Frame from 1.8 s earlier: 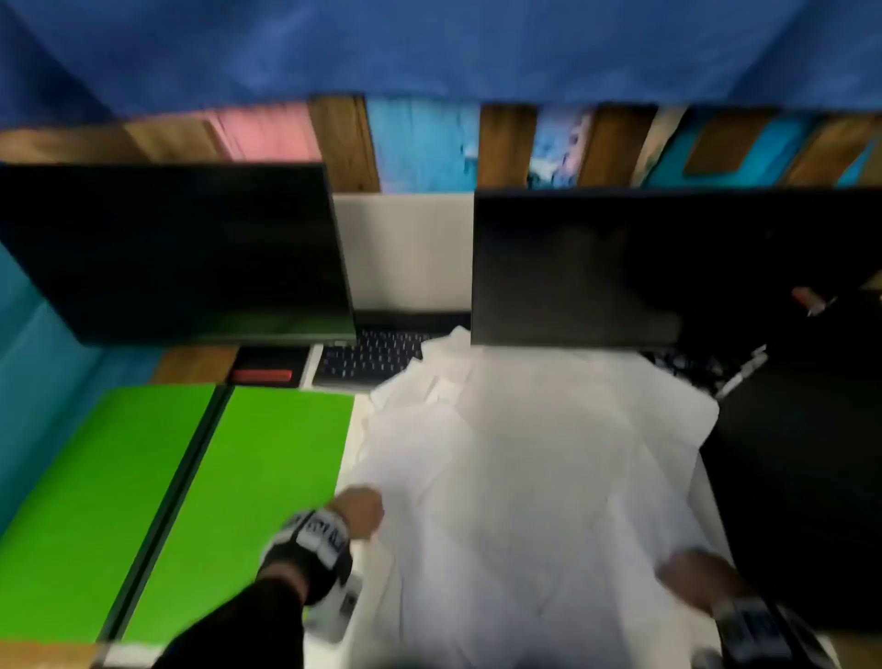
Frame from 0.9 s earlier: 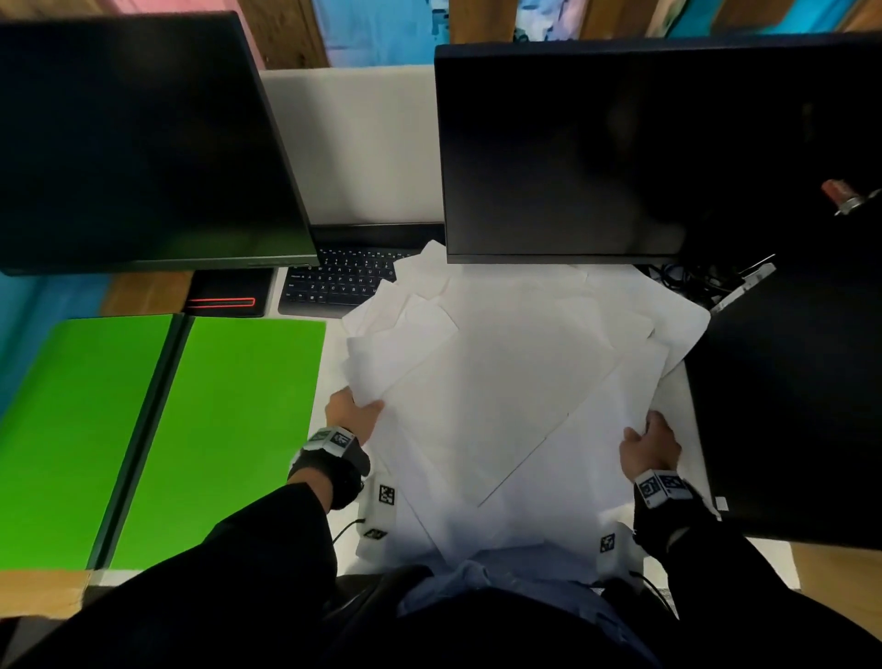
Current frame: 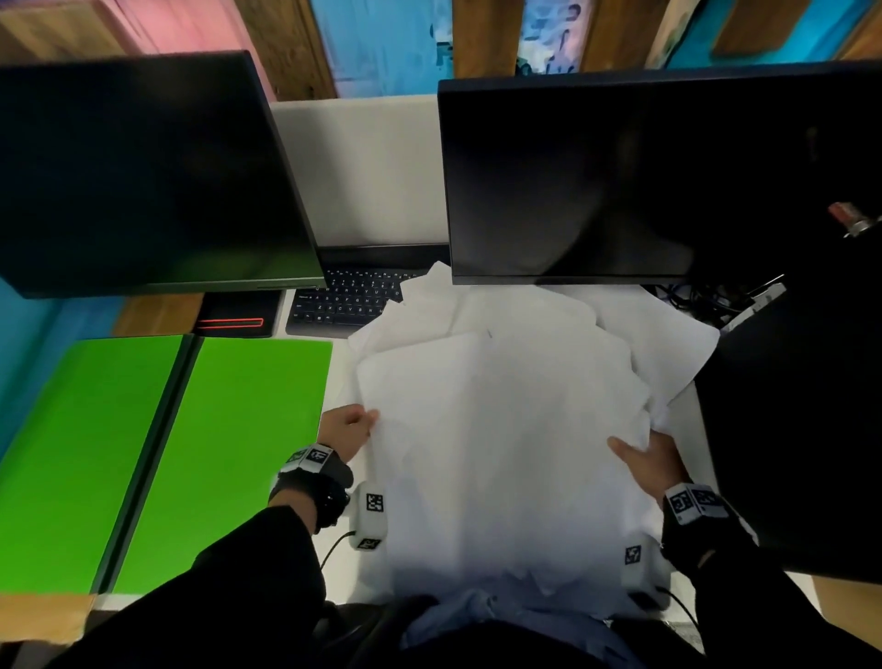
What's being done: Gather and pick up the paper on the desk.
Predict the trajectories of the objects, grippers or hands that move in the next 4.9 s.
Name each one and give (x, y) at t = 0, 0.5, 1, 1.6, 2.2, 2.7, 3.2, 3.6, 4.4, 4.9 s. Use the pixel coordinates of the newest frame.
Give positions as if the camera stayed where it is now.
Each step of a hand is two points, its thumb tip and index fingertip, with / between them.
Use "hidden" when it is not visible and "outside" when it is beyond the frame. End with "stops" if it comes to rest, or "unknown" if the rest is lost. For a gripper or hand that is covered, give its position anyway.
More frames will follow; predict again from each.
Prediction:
stack of white paper sheets: (503, 439) (504, 431) (506, 434) (505, 432) (495, 435) (496, 433) (544, 428) (526, 435) (541, 428) (514, 437)
left hand: (375, 416)/(365, 432) (426, 427)/(420, 422) (394, 457)/(413, 444) (410, 445)/(414, 432) (405, 437)/(405, 431) (402, 439)/(410, 419) (371, 424)/(342, 419) (398, 413)/(379, 412) (460, 381)/(438, 381) (452, 409)/(436, 416)
right hand: (609, 440)/(618, 423) (572, 439)/(579, 435) (608, 414)/(605, 409) (665, 400)/(651, 407) (594, 478)/(584, 477) (569, 385)/(562, 400) (636, 421)/(648, 423) (605, 443)/(617, 426) (611, 426)/(614, 409) (566, 441)/(573, 436)

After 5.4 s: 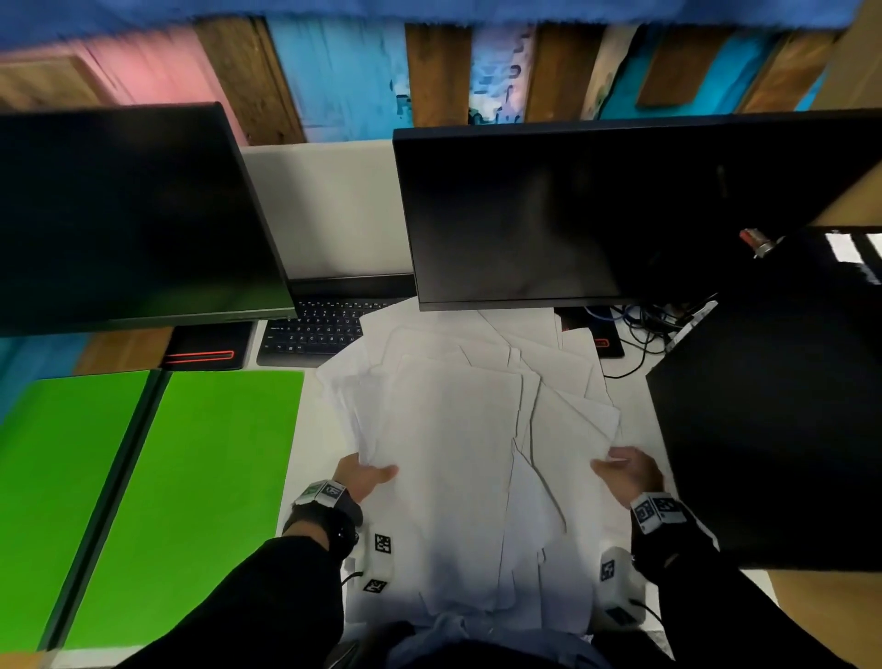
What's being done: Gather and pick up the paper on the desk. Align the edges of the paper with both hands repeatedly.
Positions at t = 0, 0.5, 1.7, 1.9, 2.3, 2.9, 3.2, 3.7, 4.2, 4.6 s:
stack of white paper sheets: (475, 469) (471, 450) (480, 444) (484, 450) (481, 457) (449, 463) (431, 462) (454, 338) (448, 307) (427, 289)
left hand: (398, 471)/(379, 466) (404, 448)/(386, 446) (372, 448)/(363, 438) (353, 453)/(351, 442) (369, 427)/(368, 449) (392, 481)/(381, 458) (380, 491)/(375, 468) (353, 389)/(347, 362) (363, 384)/(362, 354) (384, 351)/(373, 320)
right hand: (588, 466)/(606, 460) (574, 447)/(572, 444) (553, 465)/(568, 452) (570, 464)/(587, 454) (550, 473)/(594, 433) (515, 504)/(526, 470) (489, 474)/(506, 446) (524, 387)/(521, 380) (530, 349)/(549, 328) (499, 335)/(512, 314)

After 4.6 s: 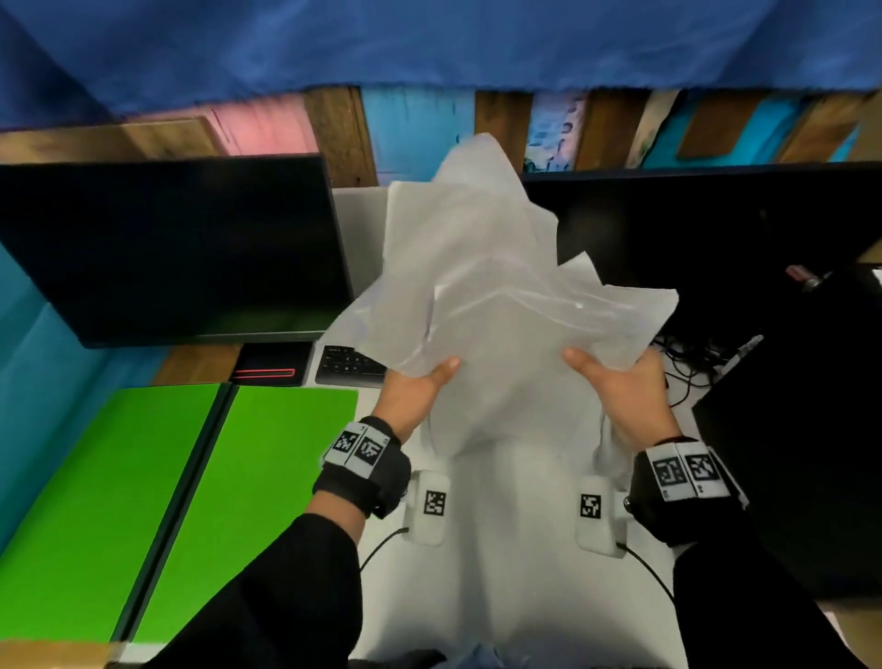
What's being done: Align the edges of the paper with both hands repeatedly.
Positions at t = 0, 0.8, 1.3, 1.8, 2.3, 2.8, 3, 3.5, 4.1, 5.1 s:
stack of white paper sheets: (499, 310) (502, 340) (492, 321) (480, 333) (490, 339) (500, 336) (520, 323) (524, 355) (579, 361) (559, 360)
single white paper sheet: hidden hidden hidden hidden hidden hidden hidden hidden (446, 346) (424, 302)
left hand: (457, 365)/(445, 338) (435, 348)/(421, 323) (441, 340)/(425, 317) (425, 343)/(415, 322) (432, 352)/(422, 326) (451, 343)/(435, 312) (468, 350)/(455, 316) (435, 282)/(417, 293) (438, 389)/(439, 365) (386, 345)/(403, 326)
right hand: (565, 353)/(578, 333) (615, 326)/(620, 315) (620, 306)/(629, 280) (609, 347)/(610, 347) (562, 388)/(603, 314) (555, 341)/(566, 311) (582, 338)/(591, 316) (561, 391)/(573, 336) (647, 350)/(664, 338) (616, 341)/(621, 328)

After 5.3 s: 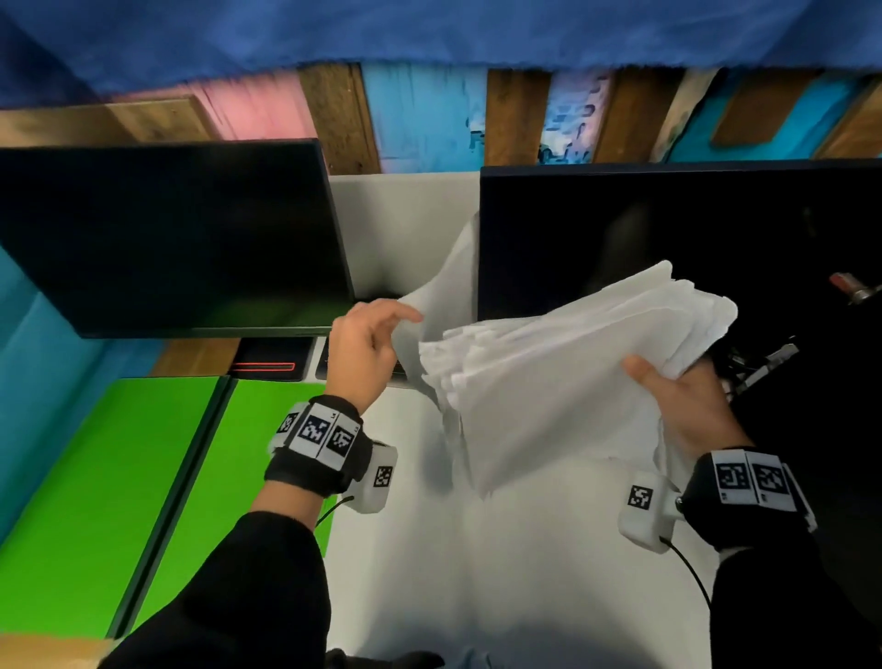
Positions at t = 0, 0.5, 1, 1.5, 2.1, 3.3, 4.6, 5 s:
stack of white paper sheets: (565, 379) (510, 400) (512, 393) (550, 390) (547, 374) (532, 380) (524, 382) (520, 386)
left hand: (381, 329)/(418, 319) (379, 376)/(422, 345) (441, 369)/(437, 352) (494, 374)/(483, 350) (482, 339)/(471, 319) (457, 341)/(436, 320) (457, 320)/(425, 303) (469, 329)/(415, 282)
right hand: (625, 355)/(633, 335) (580, 350)/(577, 327) (577, 383)/(591, 335) (621, 378)/(631, 358) (677, 318)/(675, 310) (590, 380)/(602, 343) (616, 318)/(609, 327) (589, 347)/(592, 337)

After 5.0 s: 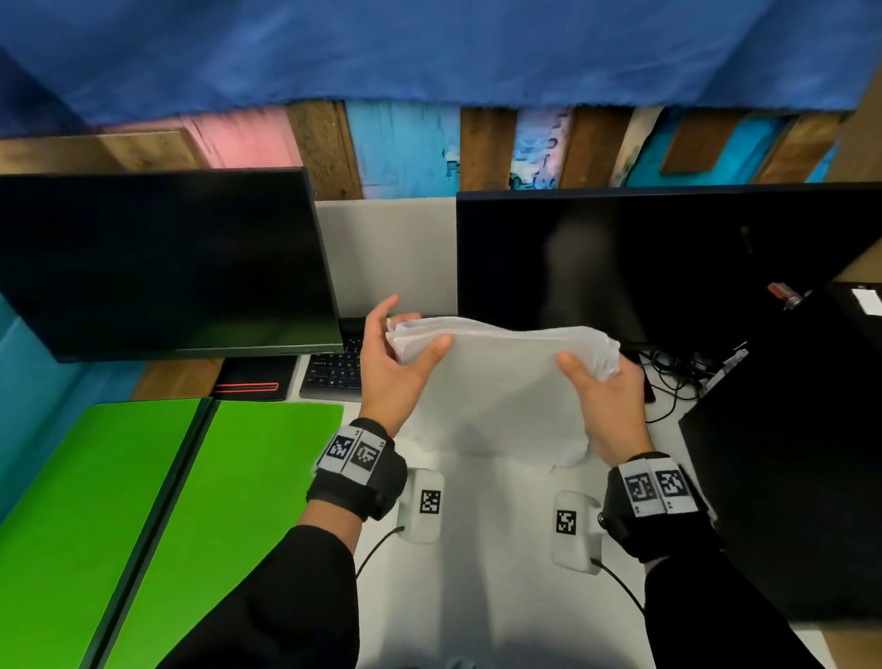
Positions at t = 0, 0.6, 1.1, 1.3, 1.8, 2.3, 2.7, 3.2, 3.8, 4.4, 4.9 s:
stack of white paper sheets: (499, 389) (499, 395) (516, 421) (516, 438) (485, 399) (500, 431) (505, 421) (509, 410) (515, 407) (519, 437) (531, 423)
left hand: (450, 337)/(399, 297) (434, 401)/(446, 371) (479, 373)/(466, 384) (419, 373)/(418, 383) (395, 402)/(389, 389) (424, 441)/(412, 416) (426, 424)/(415, 399) (431, 409)/(411, 383) (411, 401)/(401, 383) (404, 432)/(415, 422) (435, 410)/(421, 407)
right hand: (560, 352)/(562, 342) (537, 400)/(551, 369) (543, 357)/(565, 368) (608, 414)/(615, 407) (592, 419)/(588, 407) (583, 439)/(593, 421) (593, 416)/(612, 387) (613, 411)/(619, 388) (607, 413)/(619, 368) (601, 426)/(617, 416) (608, 409)/(613, 408)

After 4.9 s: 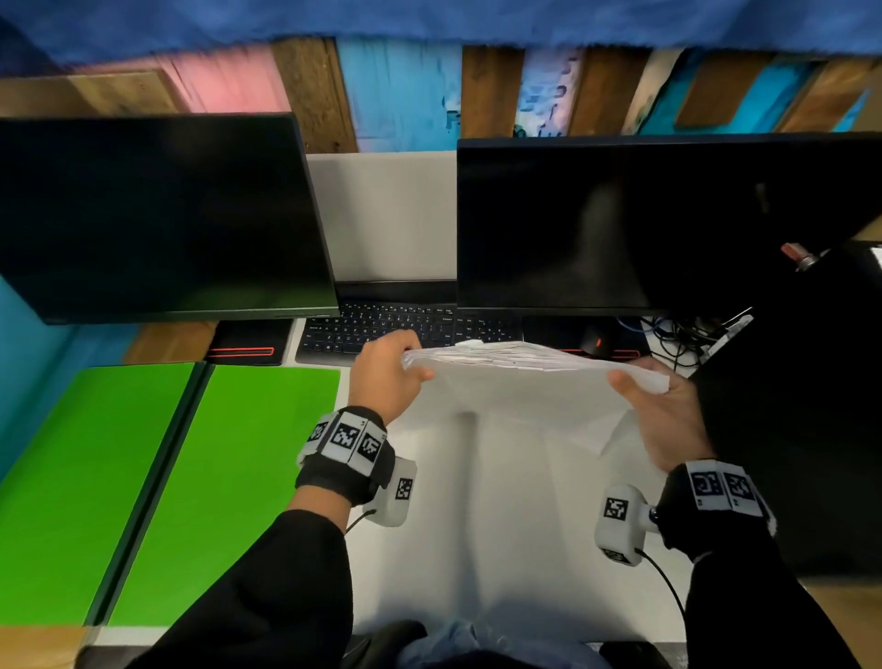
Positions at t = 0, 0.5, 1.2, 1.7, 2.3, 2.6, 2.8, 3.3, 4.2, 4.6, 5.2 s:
stack of white paper sheets: (531, 386) (523, 390) (517, 414) (517, 404) (504, 366) (510, 354) (518, 339) (505, 362) (507, 363) (522, 355) (530, 359)
left hand: (433, 373)/(419, 369) (423, 371)/(425, 363) (442, 367)/(446, 375) (448, 390)/(444, 373) (447, 328)/(443, 329) (455, 342)/(451, 316) (458, 346)/(454, 292) (449, 343)/(449, 309) (463, 347)/(458, 309) (480, 345)/(474, 302) (470, 314)/(485, 297)
right hand: (609, 372)/(614, 370) (585, 378)/(590, 377) (612, 362)/(605, 351) (574, 393)/(576, 370) (619, 336)/(616, 326) (595, 311)/(576, 296) (606, 338)/(583, 300) (609, 349)/(621, 324) (552, 359)/(569, 326) (574, 347)/(572, 306) (583, 319)/(583, 316)

